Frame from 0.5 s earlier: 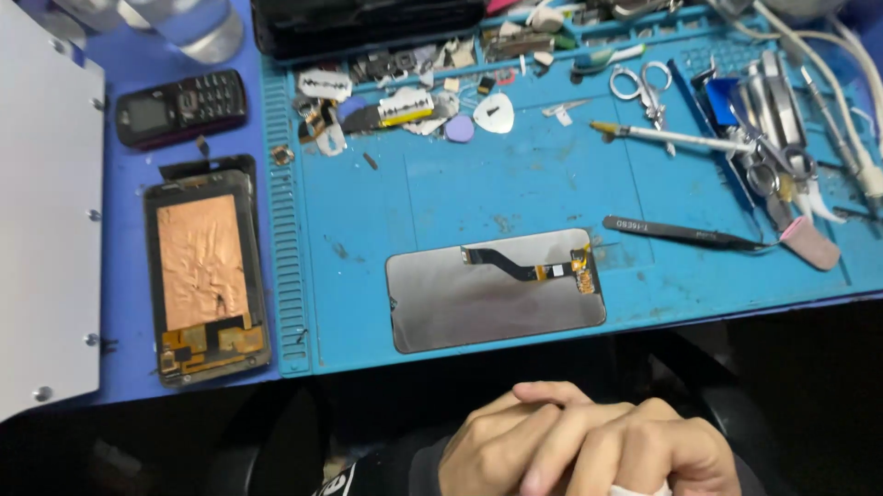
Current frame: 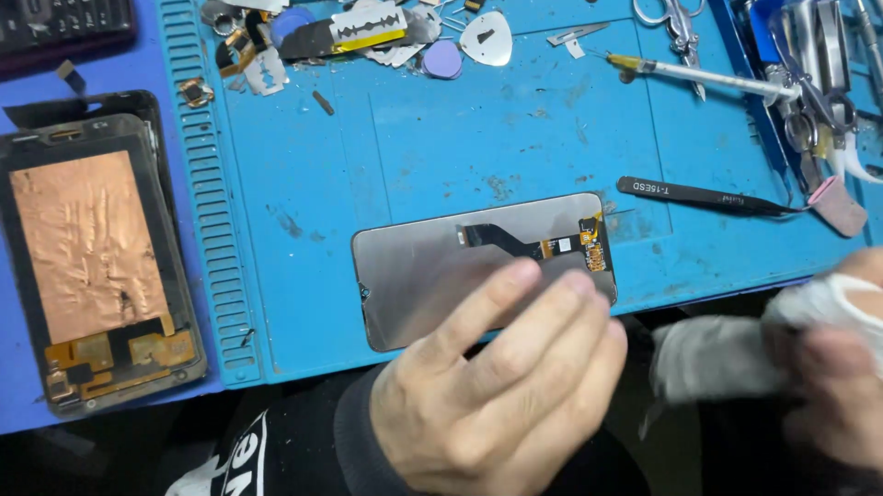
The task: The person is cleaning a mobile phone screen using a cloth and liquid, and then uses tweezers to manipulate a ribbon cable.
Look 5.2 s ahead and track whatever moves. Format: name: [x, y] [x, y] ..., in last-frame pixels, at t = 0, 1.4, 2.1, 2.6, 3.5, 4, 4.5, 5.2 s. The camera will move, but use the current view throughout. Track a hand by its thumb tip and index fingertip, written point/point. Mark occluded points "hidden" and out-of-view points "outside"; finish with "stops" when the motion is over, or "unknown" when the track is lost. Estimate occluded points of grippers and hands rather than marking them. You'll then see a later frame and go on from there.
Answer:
white cleaning cloth: [766, 338] [648, 241] [633, 222] [645, 232] [651, 240] [658, 238] [632, 218] [773, 190]
left hand: [605, 340]/[622, 328] [550, 235]/[566, 228] [553, 238]/[560, 223] [546, 230]/[564, 221] [555, 239]/[569, 228] [561, 238]/[574, 228] [562, 245]/[568, 226] [575, 243]/[576, 227]
right hand: [835, 324]/[798, 314] [676, 280]/[618, 265] [662, 278]/[604, 238] [666, 273]/[625, 258] [658, 267]/[642, 272] [665, 264]/[649, 281] [634, 257]/[621, 256] [727, 267]/[712, 254]

